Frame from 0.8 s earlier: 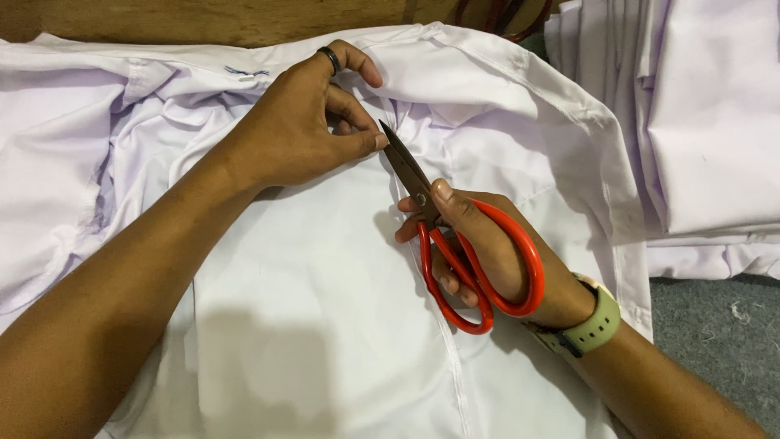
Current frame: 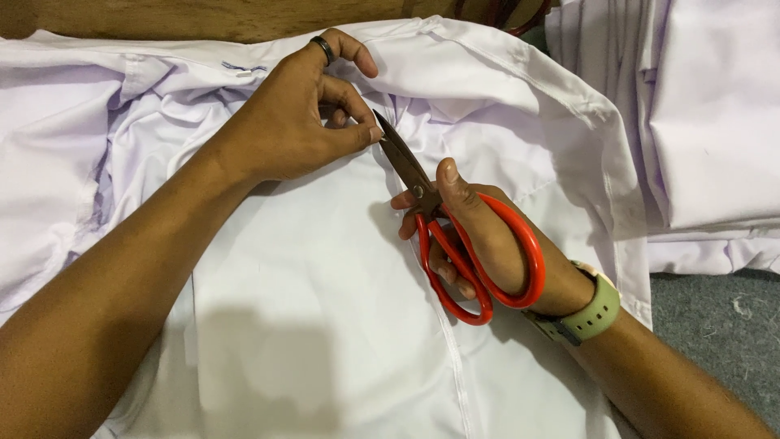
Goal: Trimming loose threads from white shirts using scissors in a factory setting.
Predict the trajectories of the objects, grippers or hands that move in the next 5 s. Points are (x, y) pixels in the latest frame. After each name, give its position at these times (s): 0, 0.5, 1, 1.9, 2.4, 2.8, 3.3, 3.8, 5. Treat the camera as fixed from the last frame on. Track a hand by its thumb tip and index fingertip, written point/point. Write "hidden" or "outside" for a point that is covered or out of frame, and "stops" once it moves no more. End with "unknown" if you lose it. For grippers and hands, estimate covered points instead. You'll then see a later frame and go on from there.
red-handled scissors: (434, 211) (497, 193) (510, 190) (543, 193) (551, 310) (549, 308) (536, 290) (538, 279) (532, 277)
left hand: (380, 132)/(370, 79) (389, 80)/(381, 60) outside (402, 199)/(428, 177) (415, 264)/(436, 246) (425, 250)/(431, 259) (425, 237)/(423, 246) (455, 265)/(461, 270) (472, 55)/(527, 10)
right hand: (452, 159)/(392, 226) (560, 156)/(451, 187) (568, 161)/(458, 188) (612, 160)/(478, 185) (545, 340)/(529, 292) (588, 331)/(529, 288) (568, 315)/(523, 275) (558, 312)/(525, 262) (547, 304)/(519, 278)

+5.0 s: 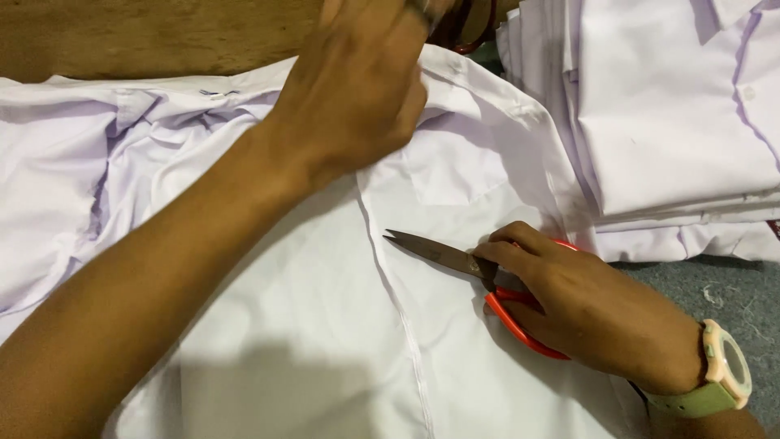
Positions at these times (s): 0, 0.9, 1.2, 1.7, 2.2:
left hand: (397, 71)/(433, 30) (378, 323)/(394, 255) (363, 327)/(393, 277) (367, 331)/(380, 310) (379, 308)/(391, 294)
right hand: (498, 297)/(474, 274) (521, 306)/(486, 257) (503, 300)/(482, 259) stops

